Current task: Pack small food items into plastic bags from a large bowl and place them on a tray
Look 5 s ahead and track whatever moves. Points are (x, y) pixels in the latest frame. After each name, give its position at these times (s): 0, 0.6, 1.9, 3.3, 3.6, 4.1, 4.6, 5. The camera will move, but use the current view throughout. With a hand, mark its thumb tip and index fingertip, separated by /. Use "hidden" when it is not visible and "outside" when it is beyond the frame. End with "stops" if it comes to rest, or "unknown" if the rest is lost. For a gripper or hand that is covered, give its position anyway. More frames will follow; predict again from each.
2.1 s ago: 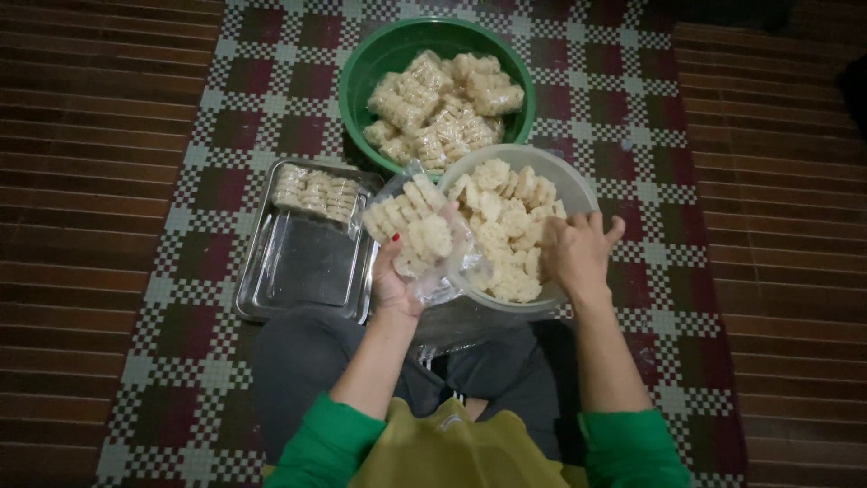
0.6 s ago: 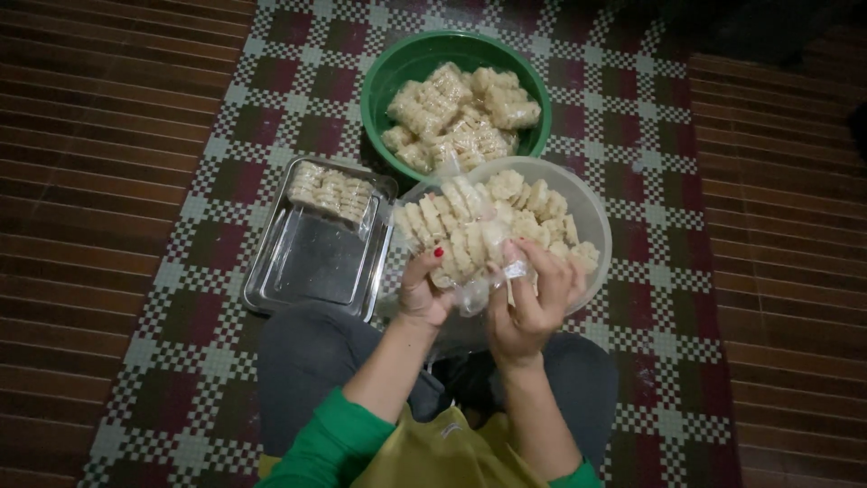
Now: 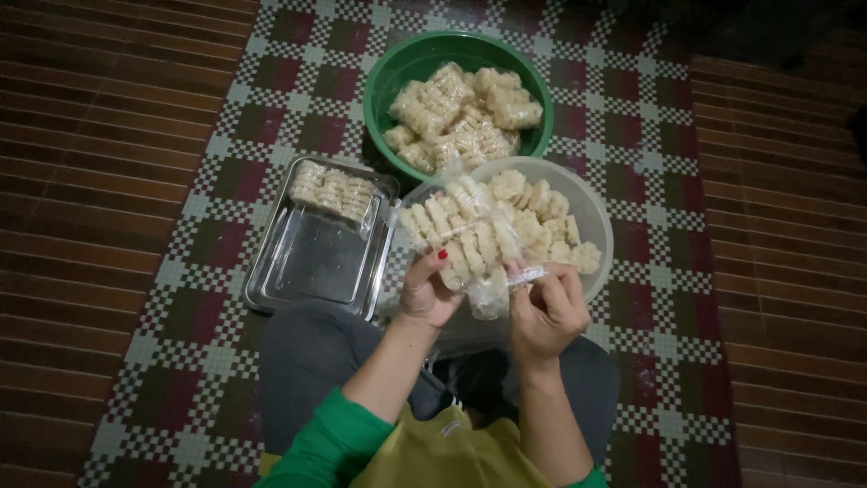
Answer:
clear plastic bag of crackers: (465, 240) (468, 243) (482, 291) (491, 330) (491, 327) (481, 305) (487, 302) (492, 306)
left hand: (448, 254)/(447, 221) (456, 264)/(461, 237) (476, 300)/(467, 284) (484, 371)/(470, 359) (493, 367)/(469, 351) (481, 338)/(458, 361) (486, 334)/(479, 337) (457, 271)/(490, 284)
right hand: (508, 257)/(518, 269) (518, 263)/(518, 284) (504, 332)/(520, 301) (495, 340)/(504, 317) (505, 329)/(508, 315) (484, 334)/(501, 345) (504, 323)/(508, 337) (516, 332)/(518, 345)

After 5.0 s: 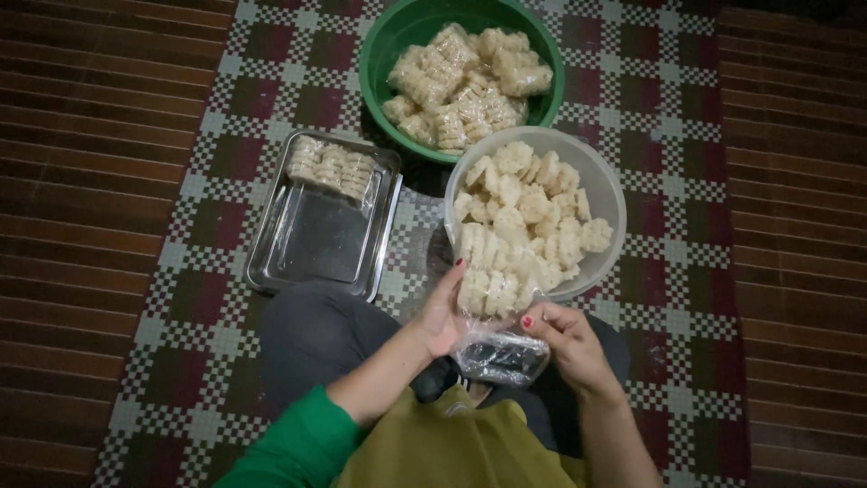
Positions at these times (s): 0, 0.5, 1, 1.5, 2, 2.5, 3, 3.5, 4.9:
clear plastic bag of crackers: (497, 291) (496, 292) (470, 238) (463, 235) (451, 229) (449, 225) (428, 232) (426, 232) (429, 225)
round white rice cracker: hidden hidden hidden hidden hidden hidden hidden (553, 231) (444, 279)
left hand: (460, 256)/(496, 269) (456, 275)/(496, 264) (453, 255)/(479, 207) (452, 235)/(458, 211) (432, 224)/(431, 201) (435, 228)/(438, 215) (391, 220)/(409, 211) (385, 210)/(406, 199) (395, 209)/(429, 189)
right hand: (522, 318)/(524, 332) (527, 333)/(528, 344) (525, 322)/(516, 297) (539, 303)/(571, 302) (513, 297)/(532, 264) (476, 268)/(496, 274) (462, 316)/(460, 312) (563, 233)/(549, 222) (465, 298)/(476, 297)

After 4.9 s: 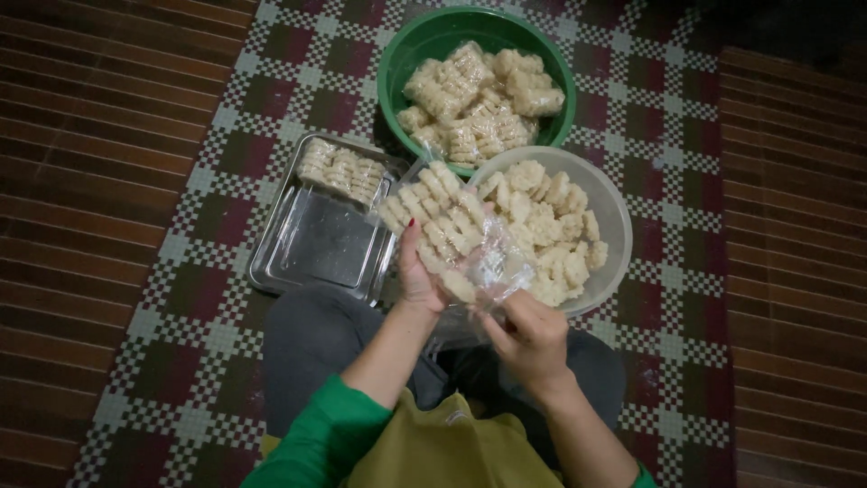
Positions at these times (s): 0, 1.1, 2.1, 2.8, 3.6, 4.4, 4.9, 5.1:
round white rice cracker: hidden hidden (543, 292) (467, 274) (466, 270) (455, 280) stops
left hand: (411, 212)/(443, 196) (393, 211)/(434, 181) (394, 207)/(441, 180) (400, 203)/(438, 188) (412, 218)/(458, 194) (410, 221)/(455, 187) (393, 216)/(444, 186) (395, 215)/(447, 186)
right hand: (478, 305)/(488, 304) (573, 279)/(582, 268) (537, 305)/(559, 290) (484, 294)/(477, 284) (473, 303)/(486, 277) (466, 323)/(475, 284) (545, 234)/(550, 232) (515, 243)/(534, 228)

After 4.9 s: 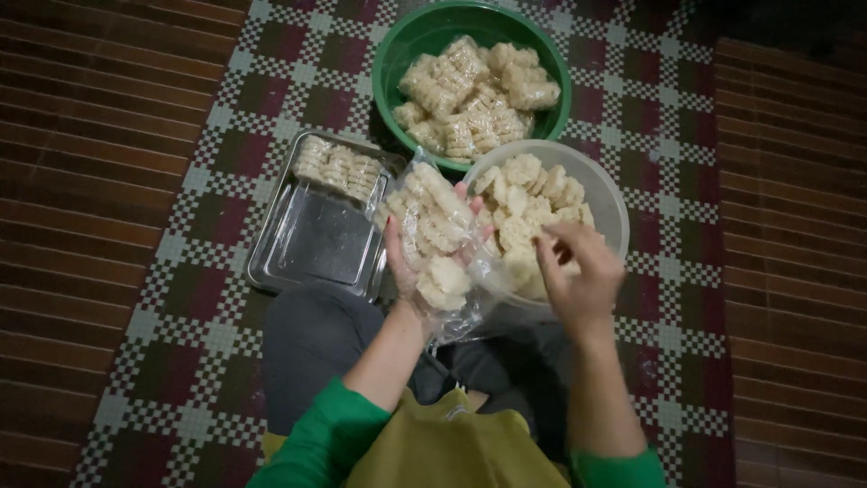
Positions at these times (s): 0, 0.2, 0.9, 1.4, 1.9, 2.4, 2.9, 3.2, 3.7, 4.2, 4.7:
clear plastic bag of crackers: (433, 239) (434, 237) (428, 236) (433, 236) (442, 239) (447, 244) (462, 245) (475, 248) (476, 250) (441, 234) (434, 229)
round white rice cracker: hidden hidden (538, 216) (481, 291) (478, 273) (471, 278) (480, 276) (485, 276) (491, 275) (463, 250) (457, 243)
left hand: (387, 214)/(438, 183) (390, 213)/(441, 184) (385, 211)/(432, 181) (398, 213)/(445, 181) (399, 214)/(450, 184) (405, 217)/(460, 188) (432, 214)/(488, 221) (469, 241)/(494, 245) (481, 250)/(500, 248) (445, 228)/(461, 223) (437, 219)/(451, 215)
right hand: (540, 230)/(545, 228) (511, 240)/(529, 224) (544, 233)/(559, 217) (496, 319)/(506, 304) (487, 289)/(494, 287) (467, 299)/(489, 282) (478, 286)/(492, 273) (485, 289)/(501, 275) (545, 293)/(547, 280) (555, 235)/(554, 217) (552, 228)/(571, 220)

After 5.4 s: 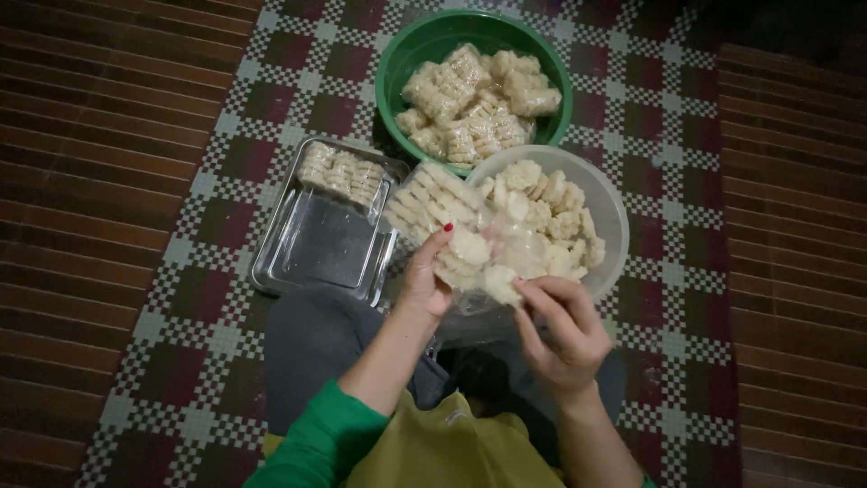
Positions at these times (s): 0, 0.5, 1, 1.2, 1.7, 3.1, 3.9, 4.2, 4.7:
clear plastic bag of crackers: (447, 230) (457, 238) (456, 240) (434, 226) (421, 223) (439, 228) (455, 238) (454, 237) (418, 226)
round white rice cracker: (501, 283) (495, 255) (480, 258) (461, 248) (451, 241) (470, 244) hidden hidden hidden
round white rice cracker: hidden hidden hidden hidden hidden (508, 263) (492, 253) (488, 248) (454, 230)
left hand: (449, 224)/(463, 221) (465, 250)/(467, 236) (461, 244)/(466, 235) (435, 232)/(448, 225) (425, 228)/(433, 219) (447, 241)/(452, 227) (454, 251)/(460, 238) (453, 247)/(462, 235) (418, 230)/(429, 218)
right hand: (514, 299)/(520, 282) (508, 265)/(506, 256) (494, 284)/(495, 263) (609, 248)/(593, 247) (507, 219)/(526, 208) (509, 273)/(525, 265) (493, 280)/(506, 261) (517, 280)/(520, 256) (556, 190)/(550, 177)

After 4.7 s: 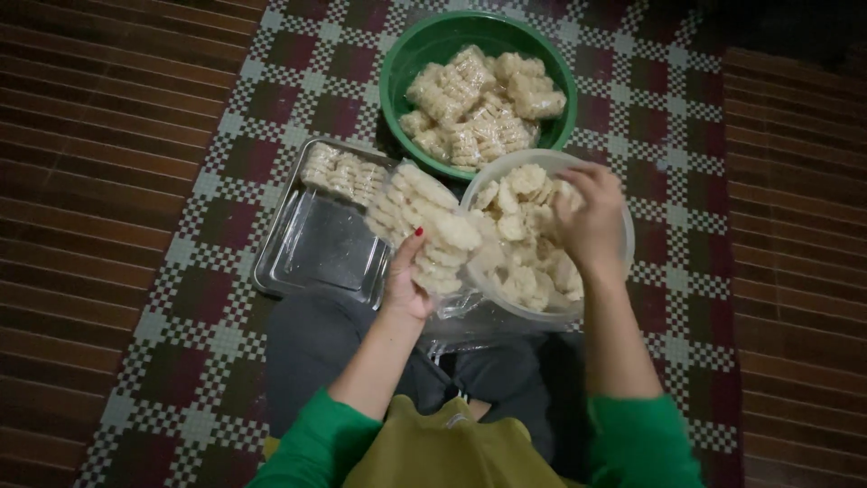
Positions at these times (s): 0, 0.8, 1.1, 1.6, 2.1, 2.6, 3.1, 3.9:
clear plastic bag of crackers: (424, 228) (435, 230) (440, 230) (439, 232) (458, 243) (474, 248) (486, 255) (557, 267)
round white rice cracker: (459, 232) (469, 231) (475, 237) (480, 242) hidden hidden hidden hidden
round white rice cracker: (566, 194) (498, 296) (502, 286) (498, 288) (512, 291) (527, 279) (536, 276) hidden
left hand: (424, 232)/(434, 220) (430, 232)/(442, 225) (438, 239)/(447, 230) (449, 247)/(449, 226) (461, 262)/(463, 238) (475, 269)/(477, 245) (484, 270)/(483, 244) (554, 240)/(554, 257)
right hand: (562, 194)/(557, 180) (513, 305)/(515, 293) (519, 286)/(522, 281) (524, 283)/(523, 277) (516, 301)/(524, 278) (523, 307)/(547, 300) (539, 297)/(552, 285) (622, 254)/(626, 262)

